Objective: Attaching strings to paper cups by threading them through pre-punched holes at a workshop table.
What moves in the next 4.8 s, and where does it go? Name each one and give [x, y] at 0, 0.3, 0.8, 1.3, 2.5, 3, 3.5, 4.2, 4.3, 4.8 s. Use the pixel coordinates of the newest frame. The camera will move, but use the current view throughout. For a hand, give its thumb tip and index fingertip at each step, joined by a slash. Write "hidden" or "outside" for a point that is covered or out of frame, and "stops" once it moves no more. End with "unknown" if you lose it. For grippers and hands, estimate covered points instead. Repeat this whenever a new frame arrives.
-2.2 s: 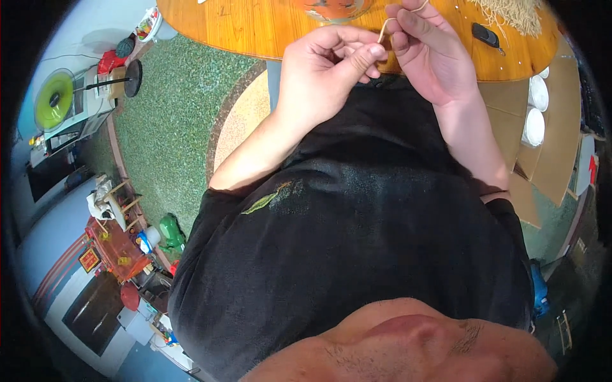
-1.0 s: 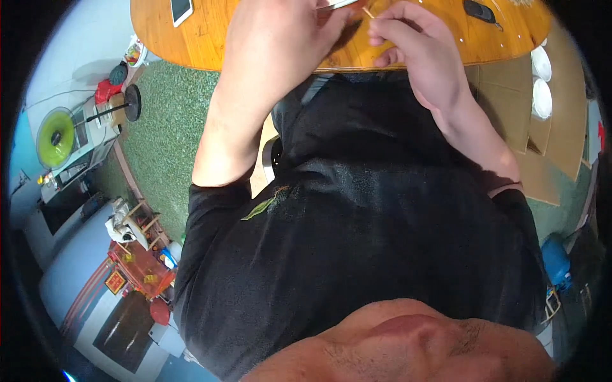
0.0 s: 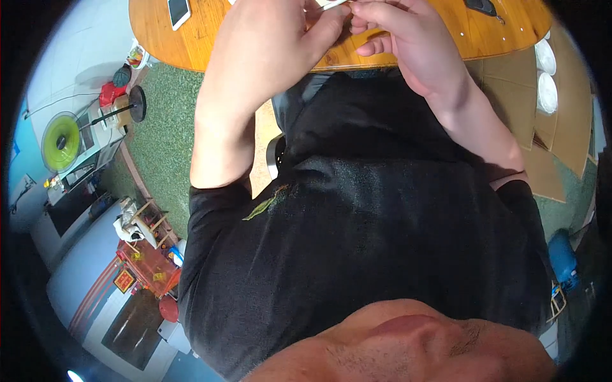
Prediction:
orange printed paper cup: [331, 6] [336, 11] [349, 12] outside outside outside [340, 2] [369, 9] [369, 11] [384, 11]
beige twine string: [348, 4] [356, 3] [370, 3] [388, 3] [386, 9] [384, 12] [385, 9] outside outside [411, 4]
left hand: [340, 9]/outside [334, 4]/outside [352, 2]/[353, 5] outside [373, 21]/[375, 15] [374, 8]/[384, 5] outside [400, 3]/outside [410, 12]/outside [416, 12]/[416, 4]
right hand: [360, 0]/[356, 11] [362, 6]/[360, 14] [365, 12]/[363, 16] outside/[446, 6] outside outside [419, 2]/outside outside outside [427, 12]/outside

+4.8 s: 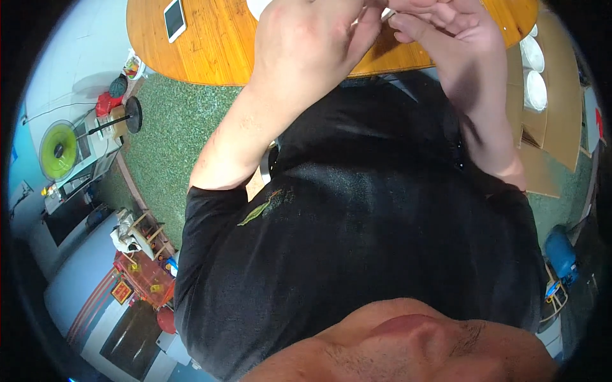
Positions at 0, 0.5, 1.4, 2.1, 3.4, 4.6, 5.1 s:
orange printed paper cup: [354, 14] [366, 19] [353, 18] [351, 12] [356, 18] [329, 13] [313, 11]
beige twine string: [374, 5] [383, 11] [390, 10] outside hidden outside outside
left hand: [380, 12]/[377, 4] [365, 13]/[366, 20] outside outside outside [360, 23]/[362, 14] [367, 20]/[364, 14]
right hand: [390, 10]/outside [409, 9]/[413, 5] [407, 22]/[412, 21] [423, 5]/[411, 9] [379, 1]/[379, 14] [398, 6]/[380, 8] [399, 15]/[390, 12]

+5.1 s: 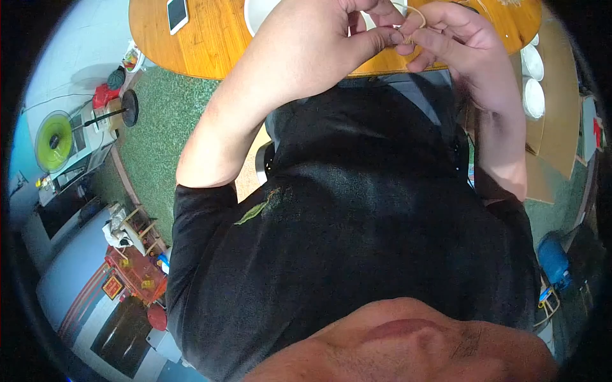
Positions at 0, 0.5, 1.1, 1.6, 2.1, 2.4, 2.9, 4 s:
orange printed paper cup: [335, 19] [330, 18] outside [319, 4] [341, 11] outside hidden hidden
beige twine string: [417, 13] [413, 19] [400, 41] [390, 40] [357, 44] outside outside hidden
left hand: [387, 34]/[384, 28] [395, 33]/[402, 26] [386, 37]/[385, 39] [357, 71]/[357, 56] [349, 69]/[352, 24] [287, 15]/[283, 2] [322, 8]/outside [333, 33]/[314, 6]
right hand: [417, 31]/[408, 28] [423, 34]/[422, 19] [404, 50]/[405, 45] [422, 42]/[428, 39] [395, 68]/outside [448, 94]/outside unknown

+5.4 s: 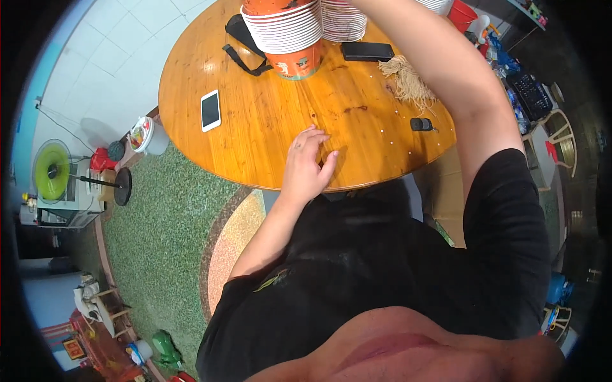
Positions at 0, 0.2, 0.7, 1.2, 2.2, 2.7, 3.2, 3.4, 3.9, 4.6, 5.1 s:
orange printed paper cup: [277, 6] [280, 10] [329, 117] [324, 109] [314, 140] [314, 140] [314, 140] [314, 140] [314, 140] [311, 105] [337, 134]
beige twine string: hidden hidden hidden hidden hidden [376, 125] [375, 134] [378, 132] [379, 134] [391, 136] [372, 153]
left hand: [333, 153]/[325, 139] [334, 153]/[326, 139] [308, 158]/[277, 141] [334, 149]/[328, 142] [347, 174]/[346, 165] [350, 165]/[342, 143] [329, 161]/[327, 152] [322, 157]/[321, 150] [325, 160]/[327, 156] [332, 128]/[331, 117] [352, 132]/[341, 107]
right hand: outside outside [369, 127]/[364, 124] [417, 104]/[420, 97] [430, 100]/[426, 103] [352, 154]/[351, 151] [337, 162]/[335, 160] [335, 158]/[332, 155] [333, 164]/[332, 161] [392, 122]/[387, 120] [368, 134]/[364, 135]

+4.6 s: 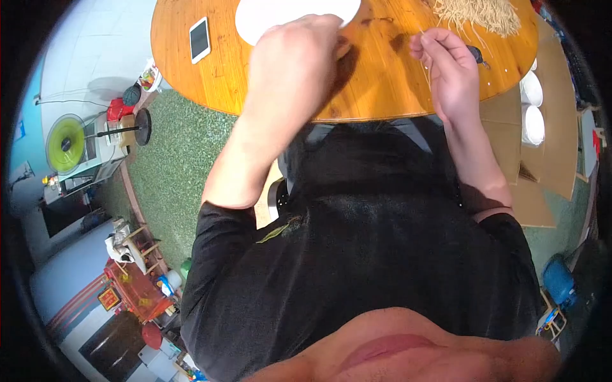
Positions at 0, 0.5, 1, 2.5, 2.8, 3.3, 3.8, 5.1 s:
orange printed paper cup: [296, 13] [336, 51] [332, 50] [326, 76] [316, 84] [315, 84] [311, 87] [301, 89]
beige twine string: [425, 59] [394, 80] [443, 68] [444, 71] [442, 70] [444, 62] hidden hidden
left hand: [333, 42]/[329, 27] [360, 48]/[341, 12] [338, 56]/[343, 25] [339, 57]/[345, 54] [337, 60]/[340, 55] [337, 50]/[343, 50] [335, 41]/[340, 41] [327, 30]/[335, 35]
right hand: [427, 40]/[420, 37] [388, 52]/[381, 53] [378, 45]/[373, 49] [356, 52]/[360, 54] [355, 52]/[358, 56] [360, 53]/[364, 54] [351, 65]/[359, 65] [347, 8]/[350, 2]

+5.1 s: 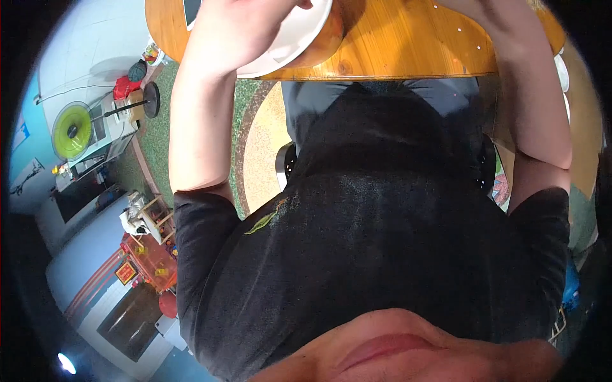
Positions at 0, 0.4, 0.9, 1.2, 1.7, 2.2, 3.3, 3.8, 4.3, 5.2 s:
orange printed paper cup: [292, 36] [288, 33] [291, 35] [291, 35] [293, 34] [304, 39] [330, 37] [345, 43] [338, 33] [348, 36]
beige twine string: hidden hidden [439, 21] [438, 21] [423, 8] [432, 29] [435, 31] [433, 33] [425, 27] [405, 18]
left hand: outside outside outside outside outside [345, 2]/[350, 0] outside [407, 20]/[424, 12] outside outside
right hand: outside outside outside outside outside outside outside outside outside [408, 5]/[426, 5]

